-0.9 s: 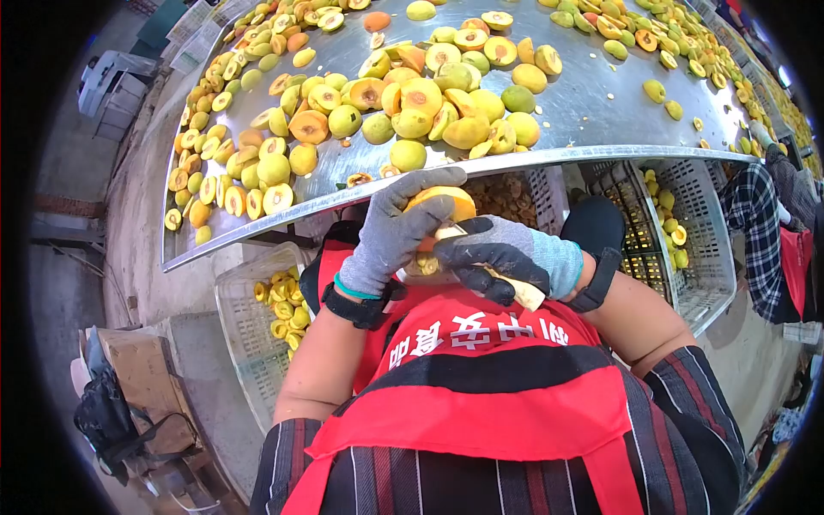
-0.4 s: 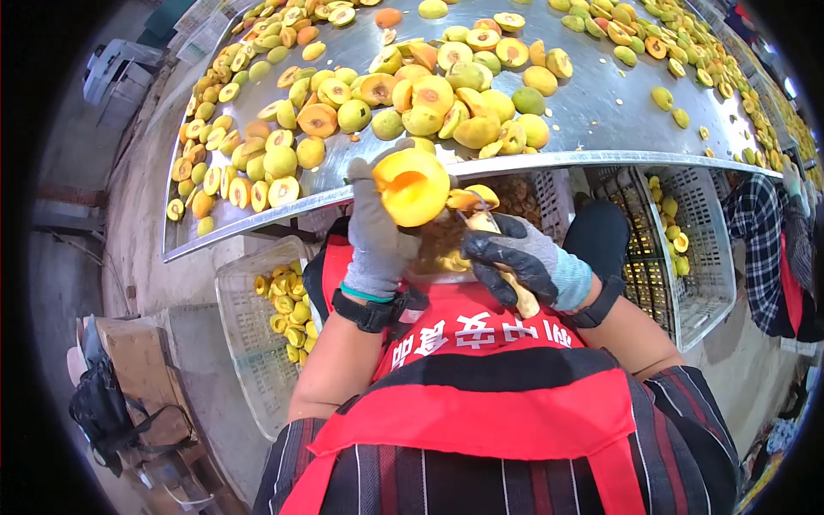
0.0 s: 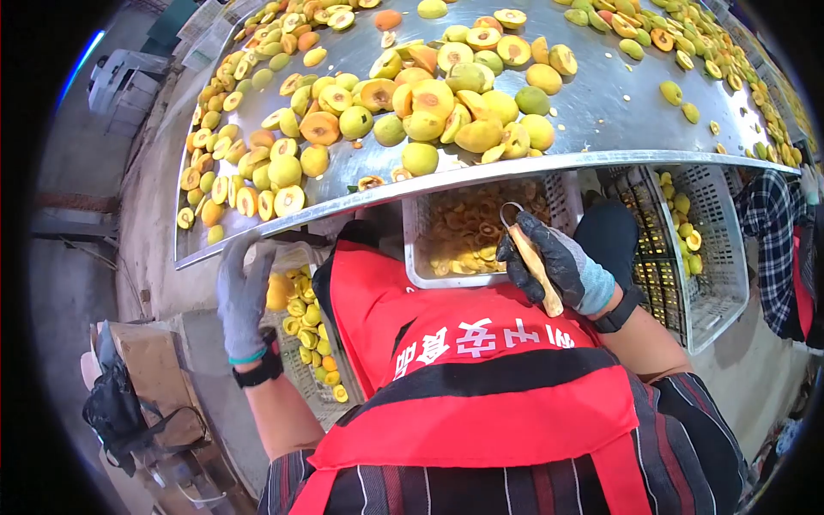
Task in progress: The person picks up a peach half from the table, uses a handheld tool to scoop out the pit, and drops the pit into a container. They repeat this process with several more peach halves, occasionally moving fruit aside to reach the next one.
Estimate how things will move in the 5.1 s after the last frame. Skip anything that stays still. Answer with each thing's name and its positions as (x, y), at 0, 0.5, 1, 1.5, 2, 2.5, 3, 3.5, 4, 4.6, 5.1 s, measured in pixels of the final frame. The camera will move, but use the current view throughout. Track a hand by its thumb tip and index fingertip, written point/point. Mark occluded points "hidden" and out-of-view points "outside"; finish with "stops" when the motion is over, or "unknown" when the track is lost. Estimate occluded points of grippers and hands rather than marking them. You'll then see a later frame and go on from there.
wooden-handled pitting tool: (529, 260) (542, 260) (488, 228) (482, 252) (470, 270) (454, 242) (502, 274) (545, 259) (544, 262) (485, 219) (472, 252)
yellow peach half: (420, 158) (412, 148) (419, 190) (417, 200) (427, 216) (444, 217) (453, 205) (307, 246) hidden hidden hidden
yellow-green peach half: (424, 125) (424, 125) (424, 125) (424, 125) (424, 125) (424, 125) (424, 125) (424, 125) (440, 145) (445, 193) (441, 217)
left hand: (273, 242)/(266, 228) (422, 166)/(394, 144) (378, 173)/(429, 149) (363, 180)/(427, 157) (412, 238)/(423, 173) (442, 190)/(460, 183) (435, 178)/(459, 165) (298, 229)/(300, 211) (433, 160)/(416, 137) (427, 185)/(429, 156) (423, 203)/(428, 163)
right hand: (525, 218)/(504, 257) (539, 221)/(518, 253) (461, 242)/(458, 222) (450, 226)/(452, 243) (429, 253)/(436, 270) (449, 262)/(447, 250) (456, 225)/(453, 257) (539, 215)/(524, 255) (546, 212)/(519, 256) (462, 225)/(466, 208) (443, 250)/(446, 245)

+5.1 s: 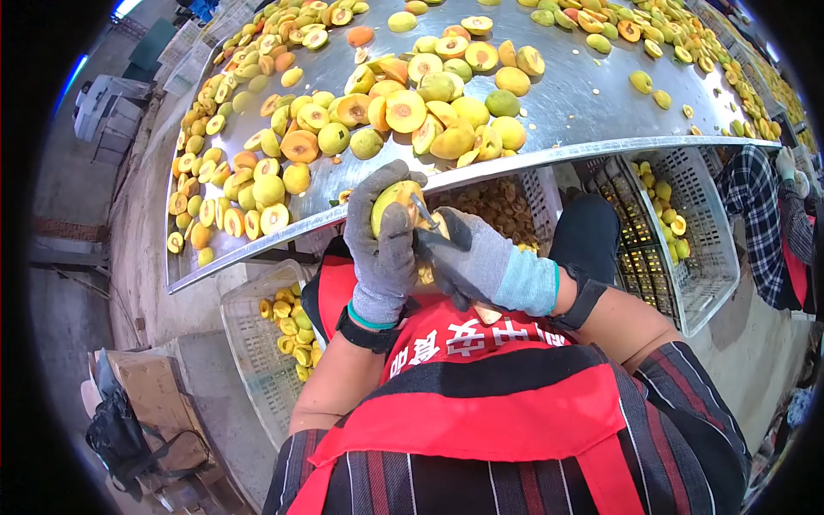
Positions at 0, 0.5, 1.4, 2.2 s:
wooden-handled pitting tool: (448, 251) (449, 259) (446, 246) (451, 274)
yellow-green peach half: (399, 209) (401, 216) (411, 203) (422, 212)
left hand: (394, 206)/(399, 170) (405, 200)/(421, 180) (412, 184)/(425, 173) (411, 177)/(440, 178)
right hand: (420, 251)/(423, 247) (415, 270)/(420, 274) (421, 260)/(421, 261) (408, 264)/(419, 281)

